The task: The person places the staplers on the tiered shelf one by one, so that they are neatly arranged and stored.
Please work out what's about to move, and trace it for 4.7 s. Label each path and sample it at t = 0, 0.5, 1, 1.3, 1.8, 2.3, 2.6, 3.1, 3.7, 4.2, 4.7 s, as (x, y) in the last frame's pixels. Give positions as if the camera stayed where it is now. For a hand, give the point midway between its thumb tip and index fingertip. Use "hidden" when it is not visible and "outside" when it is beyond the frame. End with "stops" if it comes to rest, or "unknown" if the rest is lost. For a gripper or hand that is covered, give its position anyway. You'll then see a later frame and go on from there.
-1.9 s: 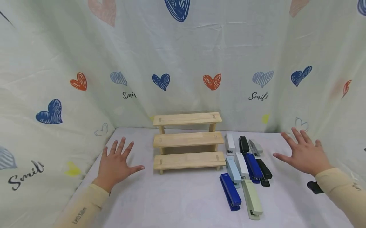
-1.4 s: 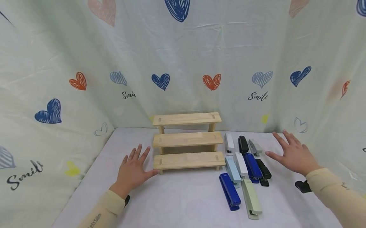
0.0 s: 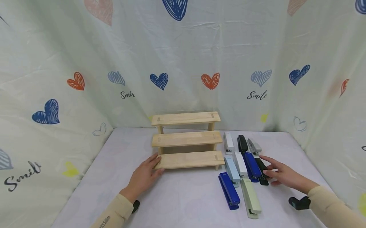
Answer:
black flat-topped stapler: (262, 171) (262, 171) (262, 171) (262, 171) (262, 171) (262, 171) (263, 172) (265, 172) (266, 151) (222, 125) (184, 118)
right hand: (262, 166) (261, 168) (261, 168) (262, 168) (260, 168) (260, 169) (260, 169) (264, 169) (266, 147) (223, 121) (182, 113)

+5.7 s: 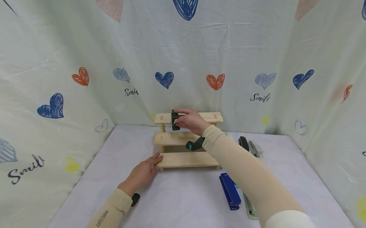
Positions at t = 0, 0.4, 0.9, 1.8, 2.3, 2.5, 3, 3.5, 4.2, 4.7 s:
right hand: (172, 116) (166, 115) (175, 116) (256, 159) (252, 164) stops

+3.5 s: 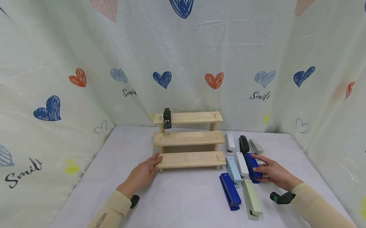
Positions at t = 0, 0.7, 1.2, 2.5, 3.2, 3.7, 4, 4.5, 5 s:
dark blue stapler: (253, 167) (253, 168) (255, 168) (237, 136) (192, 118) (186, 118) stops
right hand: (253, 165) (253, 164) (254, 165) (236, 130) (190, 111) (182, 111) stops

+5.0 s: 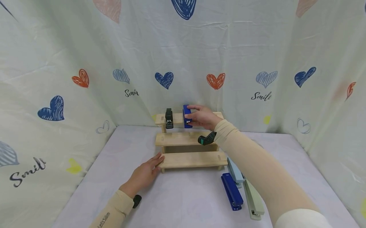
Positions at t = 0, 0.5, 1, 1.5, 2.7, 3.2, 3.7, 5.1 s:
right hand: (184, 111) (185, 111) (213, 118) (252, 134) (258, 147) stops

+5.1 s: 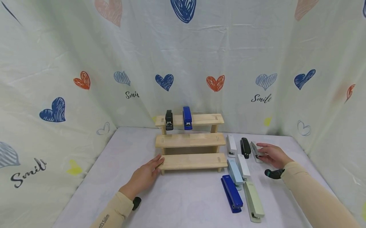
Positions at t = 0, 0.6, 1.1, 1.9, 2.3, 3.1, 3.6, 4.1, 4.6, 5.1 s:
small gray stapler: (256, 151) (256, 152) (257, 152) (260, 143) (252, 130) (217, 117) (209, 117) stops
right hand: (259, 149) (259, 149) (260, 149) (263, 140) (254, 126) (217, 112) (208, 112) stops

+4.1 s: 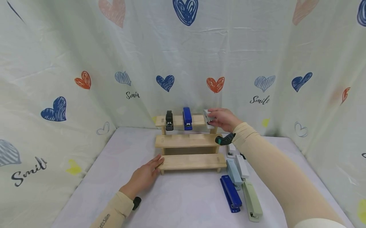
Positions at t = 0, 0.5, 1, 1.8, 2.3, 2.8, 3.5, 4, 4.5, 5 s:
small rounded black stapler: (243, 155) (243, 155) (243, 155) (243, 155) (243, 155) (243, 155) (246, 147) stops
right hand: (206, 113) (206, 113) (206, 113) (207, 113) (218, 116) (240, 133) (246, 146) stops

